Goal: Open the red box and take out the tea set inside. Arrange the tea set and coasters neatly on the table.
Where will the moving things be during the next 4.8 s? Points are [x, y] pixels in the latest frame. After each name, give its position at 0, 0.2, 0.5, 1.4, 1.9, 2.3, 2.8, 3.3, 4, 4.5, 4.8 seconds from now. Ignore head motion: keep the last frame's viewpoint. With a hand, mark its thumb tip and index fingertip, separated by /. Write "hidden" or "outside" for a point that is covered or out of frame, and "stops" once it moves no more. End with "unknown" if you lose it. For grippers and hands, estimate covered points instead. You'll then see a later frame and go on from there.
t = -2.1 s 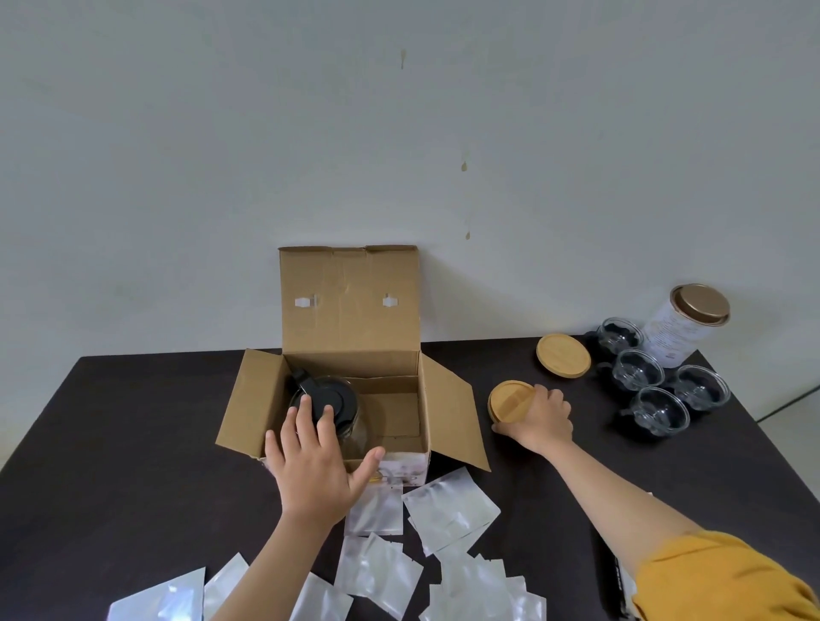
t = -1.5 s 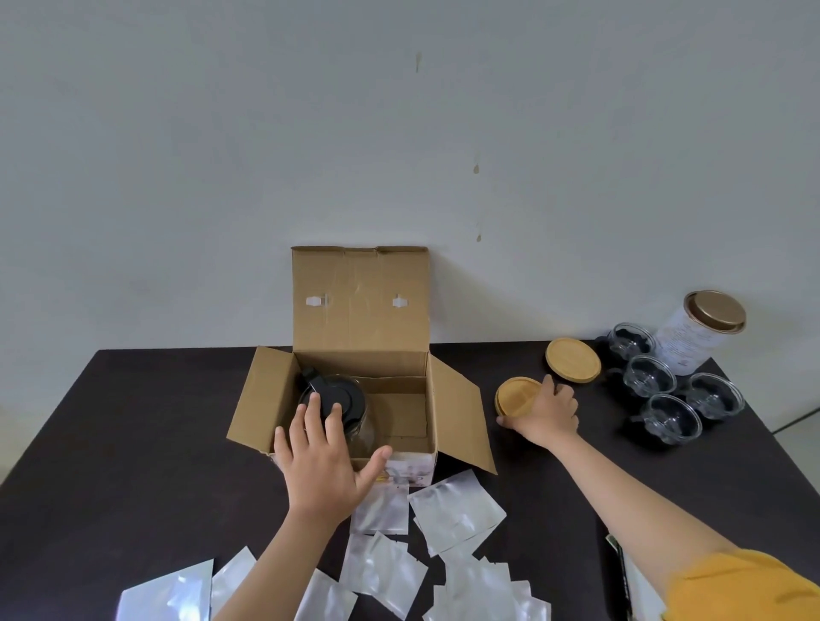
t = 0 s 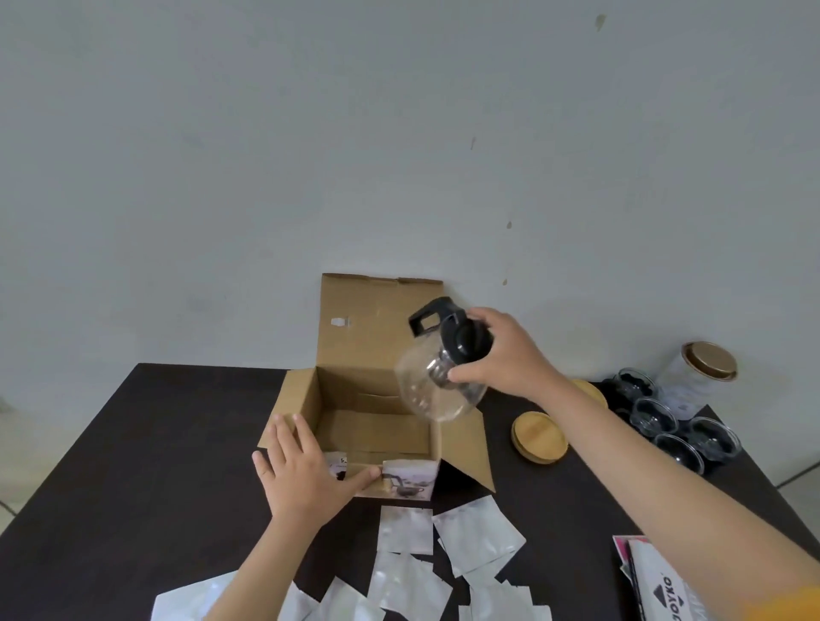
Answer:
red cardboard box: [372, 423] [348, 418] [327, 413] [325, 413] [320, 418] [319, 423] [313, 421] [317, 417] [297, 426] stops
glass teapot with black lid: [445, 365] [481, 363] [478, 388] [470, 396] stops
left hand: [380, 467]/[296, 421] [353, 461]/[268, 421] [324, 456]/[241, 411] [328, 457]/[217, 419] [316, 467]/[230, 425] [301, 473]/[240, 424] [300, 472]/[239, 426] [298, 474]/[238, 430] [295, 476]/[210, 419] [297, 478]/[217, 425] [299, 478]/[210, 420]
right hand: [446, 375]/[464, 311] [479, 375]/[502, 314] [472, 395]/[492, 345] [427, 424]/[450, 398] [405, 458]/[397, 452] [372, 469]/[388, 451] [341, 451]/[356, 427] [358, 321]/[384, 319] [340, 417]/[347, 386] [342, 448]/[344, 416] [342, 446]/[345, 411]

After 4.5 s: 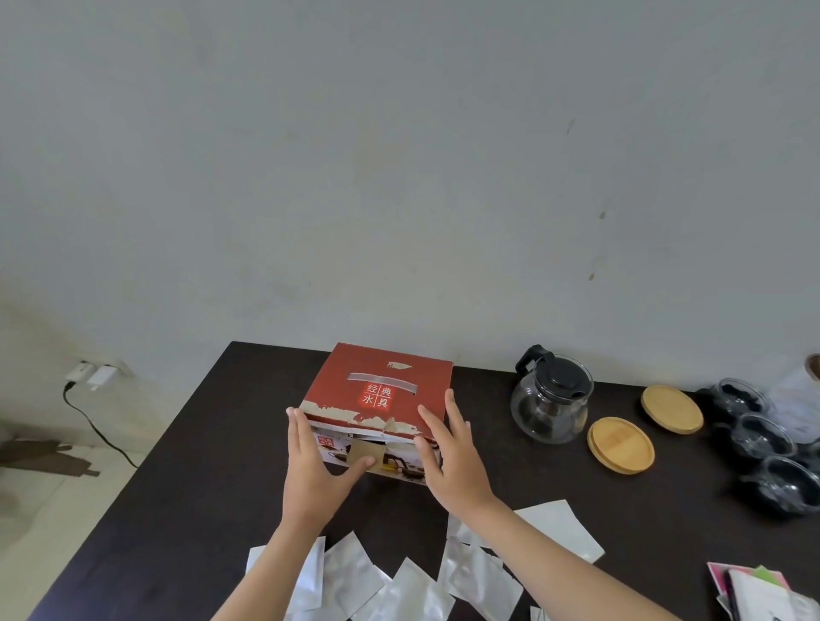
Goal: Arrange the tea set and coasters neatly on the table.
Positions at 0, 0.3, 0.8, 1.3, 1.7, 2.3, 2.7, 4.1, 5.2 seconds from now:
left hand: [375, 459]/[304, 402] [377, 459]/[300, 397] [379, 450]/[306, 400] [380, 450]/[307, 405] [380, 444]/[311, 404] [378, 449]/[310, 405] [364, 442]/[315, 409] [364, 440]/[333, 421] [372, 420]/[336, 414]

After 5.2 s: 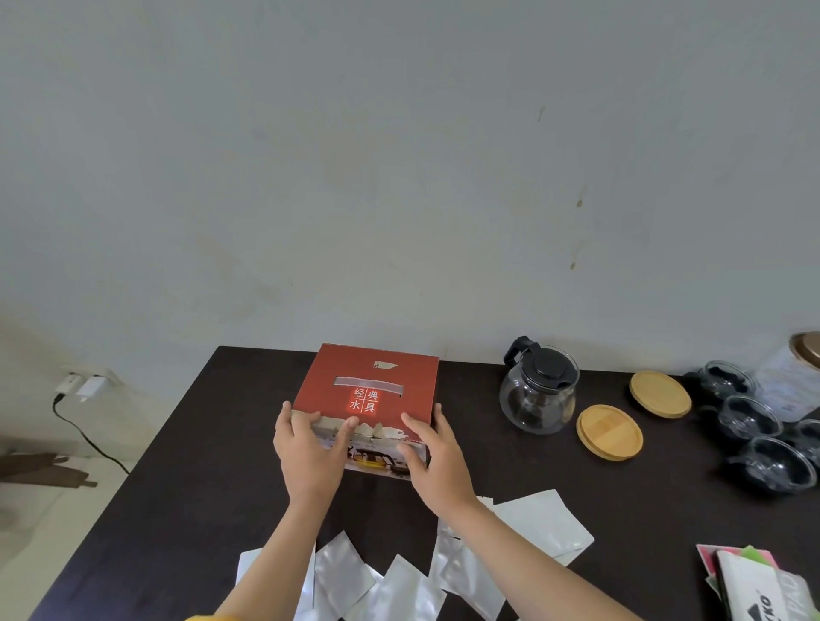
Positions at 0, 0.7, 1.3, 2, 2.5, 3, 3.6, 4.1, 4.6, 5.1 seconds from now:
red cardboard box: [368, 406] [430, 366] [428, 364] [418, 365] stops
round bamboo coaster: [611, 430] [611, 430] [611, 430] [626, 427] [612, 428] [682, 436] [698, 435] stops
round bamboo coaster: [660, 393] [660, 393] [660, 393] [660, 393] [660, 393] [660, 393] [653, 386] [611, 376] [604, 387] [604, 387]
left hand: [356, 419]/[321, 415] [422, 380]/[388, 357] [422, 379]/[390, 361] [662, 507]/[596, 468] [655, 519]/[591, 475] [652, 515]/[582, 475] stops
right hand: [398, 444]/[399, 413] [467, 389]/[466, 365] [475, 397]/[478, 357] [644, 447]/[639, 428] [592, 457]/[602, 401] [644, 460]/[668, 415] [639, 403]/[662, 374] [592, 390]/[620, 363] [618, 384]/[632, 370] [705, 386]/[737, 371]

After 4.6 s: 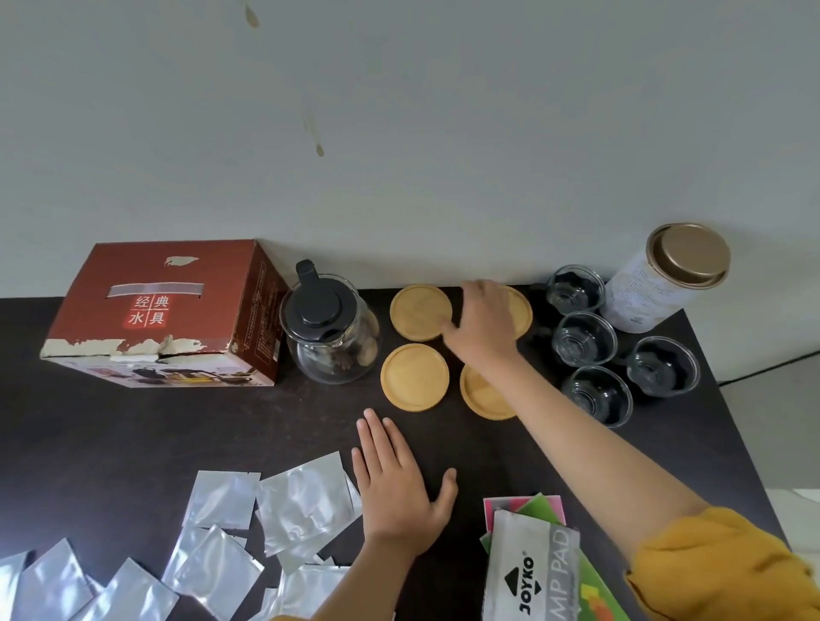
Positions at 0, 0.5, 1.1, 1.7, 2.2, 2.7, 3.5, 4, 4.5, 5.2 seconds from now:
glass cup with black handle: [574, 291] [569, 286] [473, 281] [420, 310] stops
glass cup with black handle: [583, 341] [583, 341] [583, 341] [583, 341] [578, 337] [515, 304] [503, 303] stops
glass cup with black handle: [597, 397] [597, 397] [597, 397] [597, 397] [597, 397] [597, 397] [597, 397] [597, 399] [558, 389] [416, 367]
right hand: [438, 313]/[462, 291] [549, 303]/[592, 279] [454, 303]/[488, 265] [417, 337]/[447, 291] [552, 358]/[588, 336] [508, 332]/[519, 268] [502, 352]/[535, 298] [564, 402]/[631, 405] [525, 394]/[581, 383] [387, 384]/[436, 356]

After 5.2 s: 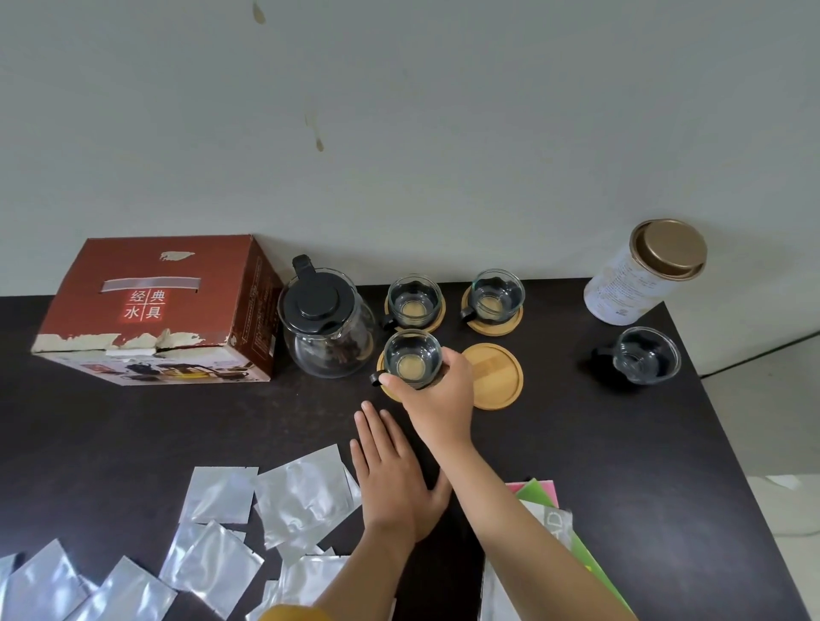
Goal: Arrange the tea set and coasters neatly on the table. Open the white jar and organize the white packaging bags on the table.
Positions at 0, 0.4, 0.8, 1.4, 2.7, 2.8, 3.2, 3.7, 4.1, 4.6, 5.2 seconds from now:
glass cup with black handle: [644, 356] [644, 356] [648, 358] [565, 359] [493, 368] stops
white tea jar: [633, 282] [633, 282] [633, 282] [633, 282] [633, 282] [633, 282] [631, 279] [603, 283] [584, 284] stops
gold jar lid: [670, 247] [670, 247] [670, 247] [670, 247] [670, 247] [670, 248] [656, 246] [628, 359] [580, 371] [587, 370] [587, 370]
left hand: [447, 467]/[383, 423] [445, 460]/[383, 419] [445, 459]/[383, 420] [445, 459]/[383, 420] [592, 373]/[541, 315] [620, 337]/[567, 279] [663, 303]/[614, 246] [623, 300]/[590, 250] [605, 301]/[574, 244] [523, 411]/[481, 364] outside
right hand: [384, 375]/[431, 348] [540, 380]/[588, 386] [603, 348]/[665, 372] [528, 358]/[584, 350] [660, 276]/[686, 267] [660, 255]/[688, 246] [642, 250]/[674, 227] [608, 365]/[646, 346] [556, 381]/[593, 356] [541, 455]/[572, 421] outside

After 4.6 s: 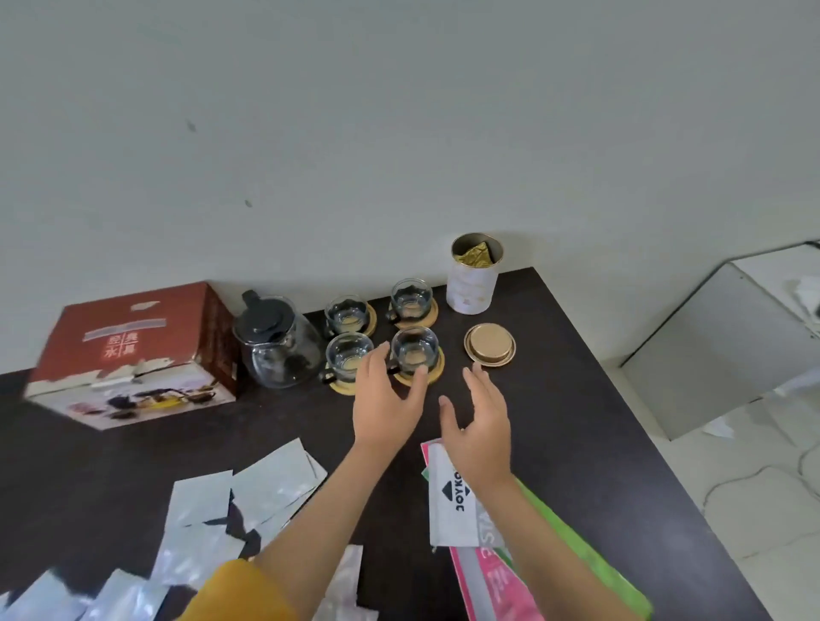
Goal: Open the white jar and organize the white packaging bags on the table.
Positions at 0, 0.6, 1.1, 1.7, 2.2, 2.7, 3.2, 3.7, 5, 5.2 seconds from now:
white packaging bags: [205, 544] [205, 544] [207, 562] [240, 556] [241, 547] [249, 542] [240, 553] [256, 583] [242, 591] [243, 591]
left hand: [422, 368]/[388, 342] outside outside outside outside outside/[115, 611] outside outside/[74, 614] outside outside
right hand: [443, 400]/[464, 372] outside/[305, 613] outside outside outside/[236, 587] [219, 561]/[251, 511] [179, 516]/[207, 470] [256, 569]/[295, 519] outside/[199, 574] outside/[240, 542]

